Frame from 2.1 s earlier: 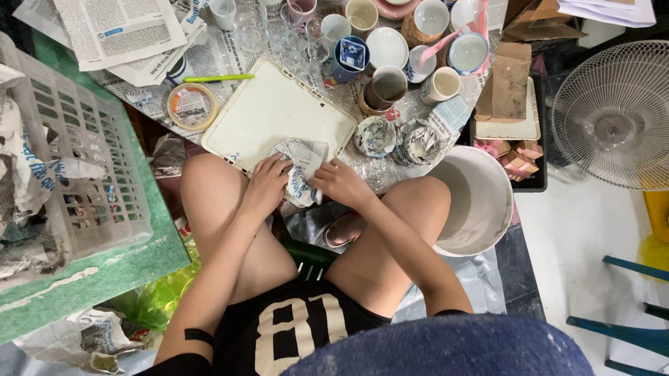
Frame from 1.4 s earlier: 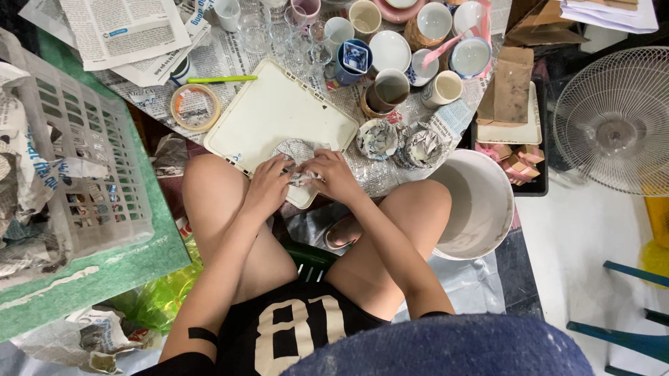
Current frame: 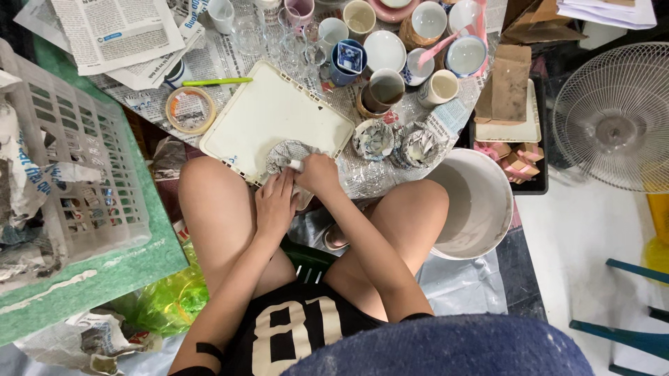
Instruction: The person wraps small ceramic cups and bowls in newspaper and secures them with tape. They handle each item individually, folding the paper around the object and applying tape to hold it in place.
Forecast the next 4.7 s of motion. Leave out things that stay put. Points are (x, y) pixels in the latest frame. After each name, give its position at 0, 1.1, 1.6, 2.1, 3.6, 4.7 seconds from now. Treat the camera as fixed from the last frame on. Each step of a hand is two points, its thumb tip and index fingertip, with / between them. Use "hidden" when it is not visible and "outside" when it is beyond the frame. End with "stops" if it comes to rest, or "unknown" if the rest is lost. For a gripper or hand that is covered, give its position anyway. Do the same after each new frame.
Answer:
left hand: (297, 195)/(289, 170) (295, 189)/(289, 164) (271, 182)/(286, 171) (276, 185)/(286, 171) (296, 195)/(290, 169) (296, 197)/(293, 177)
right hand: (296, 172)/(303, 166) (305, 173)/(296, 165) (324, 193)/(304, 176) (311, 196)/(304, 178) (312, 190)/(303, 177) (297, 184)/(304, 179)

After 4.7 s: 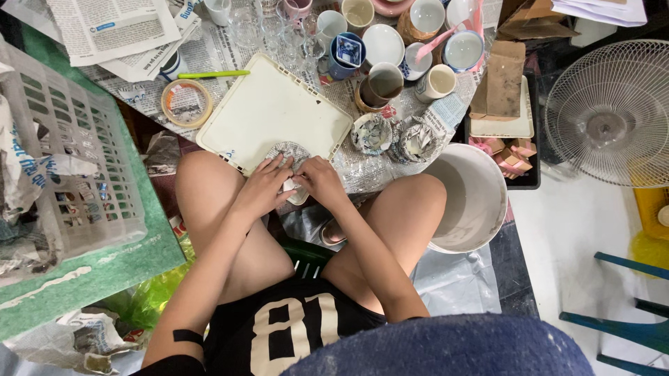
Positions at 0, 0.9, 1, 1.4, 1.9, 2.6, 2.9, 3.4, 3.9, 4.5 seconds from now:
small bowl wrapped in newspaper: (287, 165) (291, 164) (291, 164) (287, 165) (284, 162) (281, 158) (282, 159) (283, 160) (290, 153) (294, 152)
left hand: (293, 193)/(290, 173) (294, 187)/(291, 176) (293, 183)/(290, 176) (295, 179)/(292, 165) (289, 173)/(288, 159) (286, 169)/(262, 144) (285, 164)/(259, 149) (269, 156)/(262, 154) (273, 170)/(276, 151) (204, 125)/(186, 115)
right hand: (294, 180)/(301, 175) (319, 175)/(318, 159) (317, 178)/(319, 164) (314, 173)/(318, 170) (296, 190)/(300, 167) (294, 183)/(295, 163) (292, 187)/(290, 164) (297, 186)/(292, 173) (307, 170)/(300, 161) (329, 184)/(345, 159)

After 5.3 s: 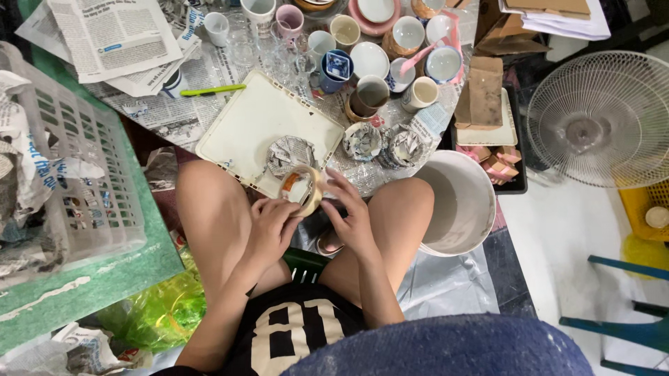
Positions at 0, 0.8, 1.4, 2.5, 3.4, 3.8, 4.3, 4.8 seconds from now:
roll of masking tape: (300, 191) (301, 194) (296, 218) (266, 209) (258, 210) (260, 214) (297, 218) (301, 225)
left hand: (298, 219)/(297, 209) (308, 217)/(303, 205) (305, 226)/(306, 216) (271, 203)/(270, 201) (265, 203)/(262, 202) (266, 207)/(263, 205) (312, 228)/(315, 212) (304, 235)/(302, 201)
right hand: (324, 204)/(323, 182) (324, 213)/(325, 209) (318, 221)/(330, 206) (333, 202)/(334, 196) (309, 185)/(323, 180) (319, 192)/(337, 177) (315, 224)/(315, 215) (311, 221)/(314, 215)

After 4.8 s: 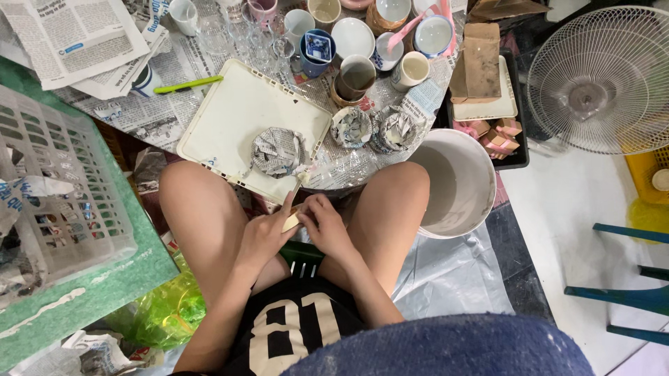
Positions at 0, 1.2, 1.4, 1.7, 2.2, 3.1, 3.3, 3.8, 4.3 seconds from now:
roll of masking tape: (290, 220) (276, 220) (278, 223) (278, 230) (283, 235) (214, 198) (221, 200) (227, 206) (233, 209)
left hand: (297, 228)/(292, 193) (305, 230)/(299, 209) (301, 228)/(300, 222) (309, 232)/(306, 230) (304, 237)/(302, 233) (220, 183)/(226, 176) (228, 188)/(232, 183) (232, 190)/(236, 183) (240, 196)/(242, 189)
right hand: (302, 214)/(304, 208) (316, 224)/(320, 222) (320, 222)/(330, 218) (324, 222)/(327, 198) (311, 235)/(312, 229) (335, 175)/(334, 169) (320, 168)/(318, 162) (313, 162)/(316, 158) (313, 162)/(328, 168)

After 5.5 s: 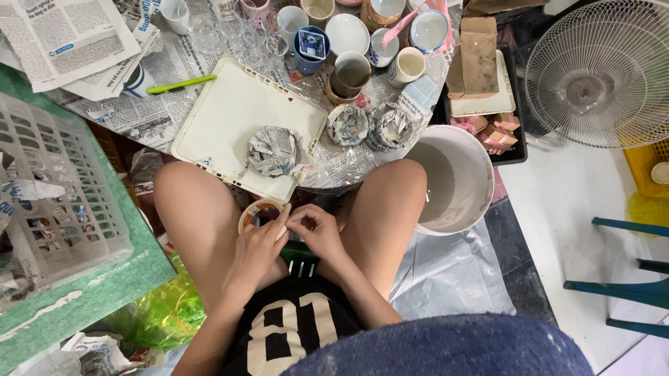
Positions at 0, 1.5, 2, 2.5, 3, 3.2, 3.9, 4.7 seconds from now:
roll of masking tape: (262, 220) (287, 228) (286, 231) (241, 208) (239, 198) (241, 195) (191, 133) (163, 105)
left hand: (288, 232)/(289, 205) (309, 234)/(306, 229) (304, 232)/(302, 232) (241, 195)/(245, 192) (243, 190)/(244, 180) (247, 189)/(248, 179) (196, 139)/(163, 113) (274, 184)/(263, 137)
right hand: (290, 224)/(293, 222) (315, 223)/(313, 218) (313, 231)/(315, 226) (333, 214)/(332, 210) (327, 153)/(345, 152) (323, 147)/(338, 152) (322, 149)/(337, 159) (288, 166)/(288, 155)

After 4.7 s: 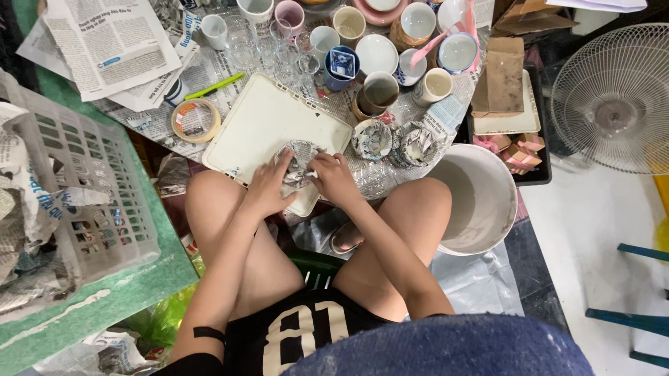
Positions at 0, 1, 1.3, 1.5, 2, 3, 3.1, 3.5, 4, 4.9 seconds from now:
left hand: (295, 196)/(287, 150) (291, 182)/(296, 165) (282, 182)/(290, 165) (283, 182)/(292, 166) (303, 185)/(289, 164) (298, 179)/(299, 170) (297, 180)/(300, 171) (302, 182)/(310, 172) (299, 180)/(304, 171) (298, 181)/(303, 171)
right hand: (310, 180)/(310, 169) (314, 160)/(313, 139) (324, 188)/(305, 173) (312, 183)/(298, 176) (296, 174)/(296, 168) (320, 176)/(312, 166) (315, 171)/(311, 165) (310, 169)/(310, 162) (331, 182)/(343, 184) (343, 182)/(358, 179)

